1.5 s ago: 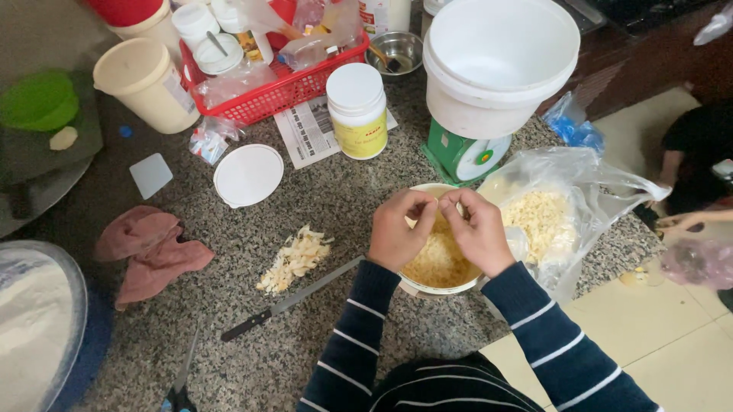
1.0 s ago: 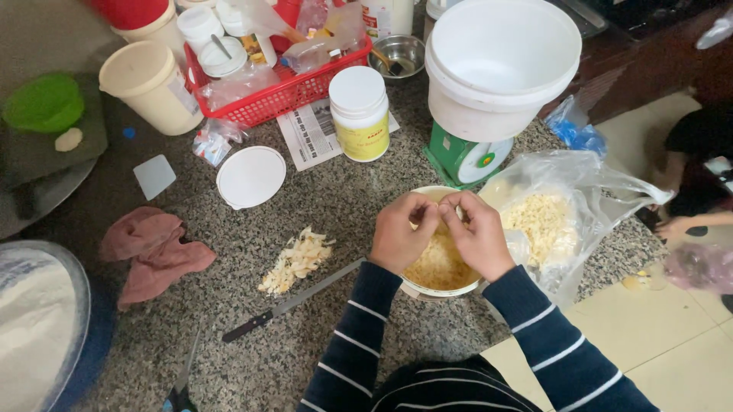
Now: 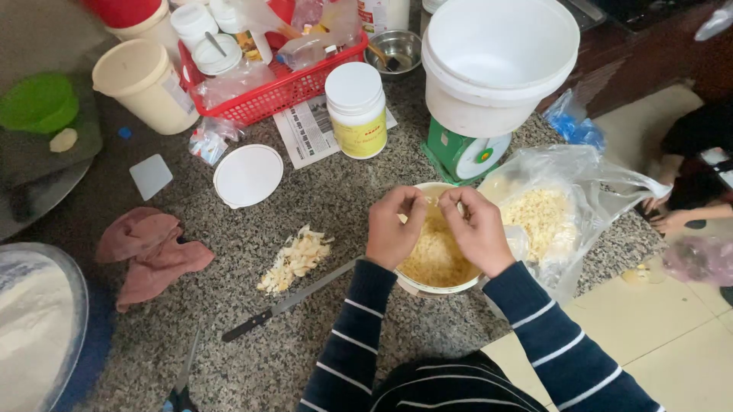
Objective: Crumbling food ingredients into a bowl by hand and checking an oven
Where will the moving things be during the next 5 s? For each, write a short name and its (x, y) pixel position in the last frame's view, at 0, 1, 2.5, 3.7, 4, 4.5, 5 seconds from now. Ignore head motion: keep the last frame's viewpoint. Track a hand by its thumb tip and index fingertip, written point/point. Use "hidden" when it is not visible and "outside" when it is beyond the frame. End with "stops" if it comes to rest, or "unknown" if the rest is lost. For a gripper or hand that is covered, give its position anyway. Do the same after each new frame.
right hand: (444, 200)/(441, 204) (442, 202)/(440, 204) (462, 197)/(446, 189) (450, 197)/(435, 188) (437, 204)/(432, 204) stops

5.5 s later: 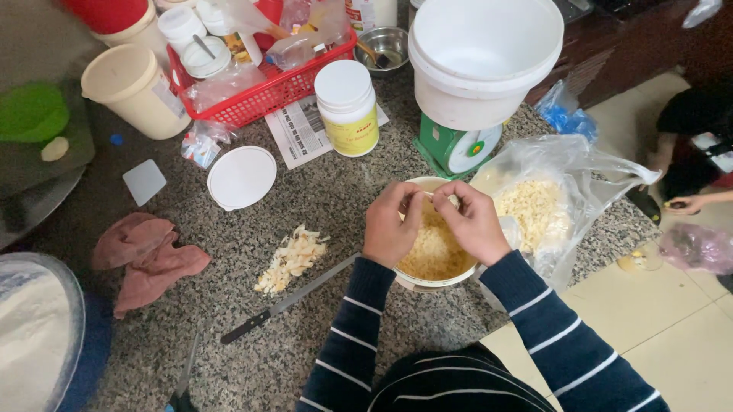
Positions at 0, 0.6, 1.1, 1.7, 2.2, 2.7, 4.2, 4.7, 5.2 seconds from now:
left hand: (420, 194)/(420, 193) (428, 196)/(426, 194) (419, 193)/(418, 194) (421, 194)/(421, 198) (415, 189)/(414, 196) (422, 196)/(423, 198) (433, 205)/(425, 201) (435, 204)/(428, 199) (419, 195)/(421, 196)
right hand: (436, 197)/(431, 196) (437, 194)/(432, 192) (430, 199)/(427, 195) (434, 199)/(434, 197) (453, 185)/(449, 188) (430, 202)/(428, 187) (444, 191)/(444, 183) (442, 191)/(442, 185) (442, 189)/(436, 188)

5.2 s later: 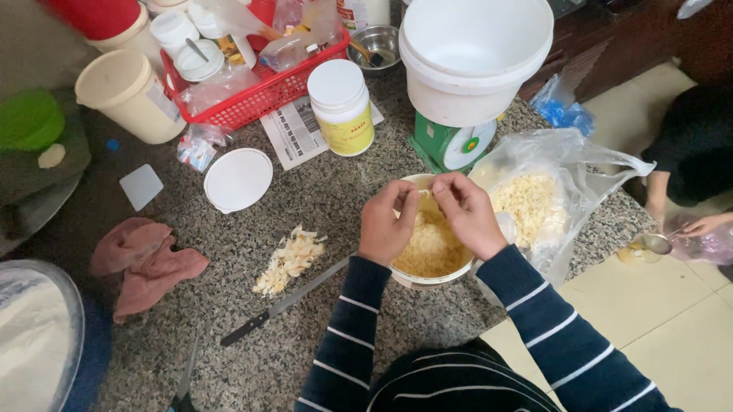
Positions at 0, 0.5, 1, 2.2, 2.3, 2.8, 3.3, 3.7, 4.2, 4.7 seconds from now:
left hand: (413, 193)/(415, 194) (407, 186)/(410, 188) (416, 196)/(415, 198) (415, 194)/(416, 195) (408, 191)/(411, 193) (428, 204)/(424, 189) (417, 199)/(420, 195) (416, 195)/(417, 192) (416, 197)/(418, 192) (404, 191)/(407, 191)
right hand: (436, 186)/(431, 186) (428, 194)/(423, 188) (420, 201)/(418, 195) (432, 194)/(427, 197) (434, 191)/(430, 196) (433, 184)/(431, 171) (420, 197)/(407, 190) (423, 195)/(417, 183) (418, 192)/(416, 195) (422, 191)/(420, 195)

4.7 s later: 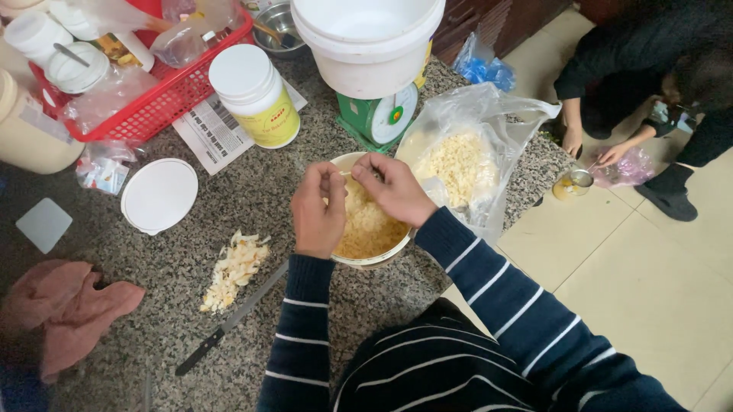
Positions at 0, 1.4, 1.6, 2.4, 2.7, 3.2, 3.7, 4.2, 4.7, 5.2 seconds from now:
small pale piece of food: (346, 174) (352, 175) (353, 178) (352, 176) (352, 175) (349, 177) (352, 175) (374, 158) (350, 175) (353, 173)
right hand: (352, 171)/(351, 176) (352, 177)/(354, 178) (352, 180)/(355, 181) (355, 179)/(356, 182) (357, 178)/(356, 181) (354, 180)/(354, 179) (359, 174)/(358, 178) (376, 155)/(372, 163) (353, 180)/(353, 179) (357, 177)/(358, 177)

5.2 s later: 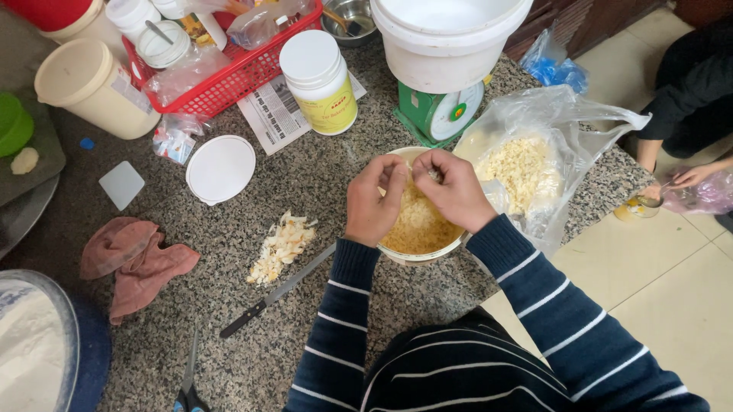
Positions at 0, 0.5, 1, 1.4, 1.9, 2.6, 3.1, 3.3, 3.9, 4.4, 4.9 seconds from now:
small pale piece of food: (410, 167) (426, 161) (416, 166) (414, 168) (406, 167) (406, 167) (410, 166) (414, 168) (409, 169) (409, 173) (411, 164)
left hand: (396, 165)/(403, 167) (386, 160)/(396, 169) (409, 173)/(410, 162) (408, 173)/(411, 171) (396, 167)/(403, 150) (402, 171)/(403, 149) (406, 172)/(406, 167) (409, 174)/(407, 174) (403, 172)/(402, 172) (398, 174)/(397, 175) (388, 164)/(393, 167)
right hand: (413, 172)/(414, 172) (434, 157)/(425, 159) (424, 170)/(413, 142) (420, 173)/(407, 148) (421, 163)/(408, 160) (410, 168)/(410, 166) (414, 164)/(412, 165) (419, 162)/(416, 166) (411, 168)/(412, 170) (414, 168)/(414, 170) (424, 158)/(421, 166)

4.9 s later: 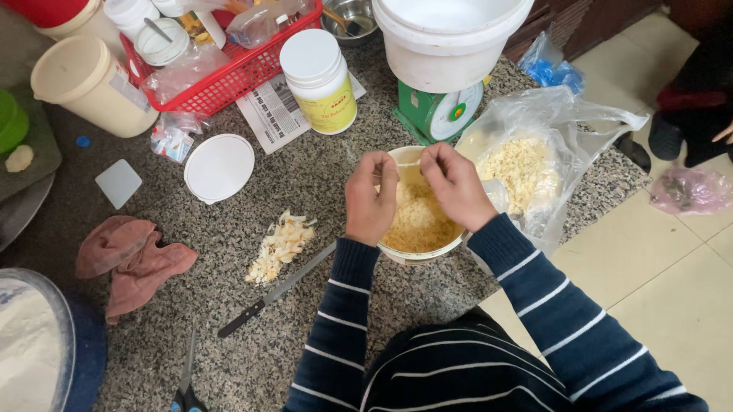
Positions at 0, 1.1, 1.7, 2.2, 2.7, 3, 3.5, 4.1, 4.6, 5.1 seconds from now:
small pale piece of food: (410, 164) (408, 168) (412, 170) (416, 164) (429, 169) (431, 163) (415, 165) (416, 167) (409, 169) (406, 166)
left hand: (388, 163)/(392, 166) (397, 169)/(398, 171) (397, 171)/(396, 173) (395, 165)/(397, 171) (419, 177)/(414, 175) (411, 173)/(412, 177) (414, 176)/(406, 166) (415, 174)/(411, 165) (391, 166)/(394, 171) (394, 164)/(396, 169)
right hand: (423, 158)/(420, 165) (415, 167)/(414, 171) (420, 165)/(419, 169) (423, 154)/(417, 164) (437, 149)/(420, 154) (429, 168)/(418, 152) (423, 161)/(413, 149) (422, 160)/(409, 153) (421, 161)/(409, 155) (416, 164)/(407, 162)

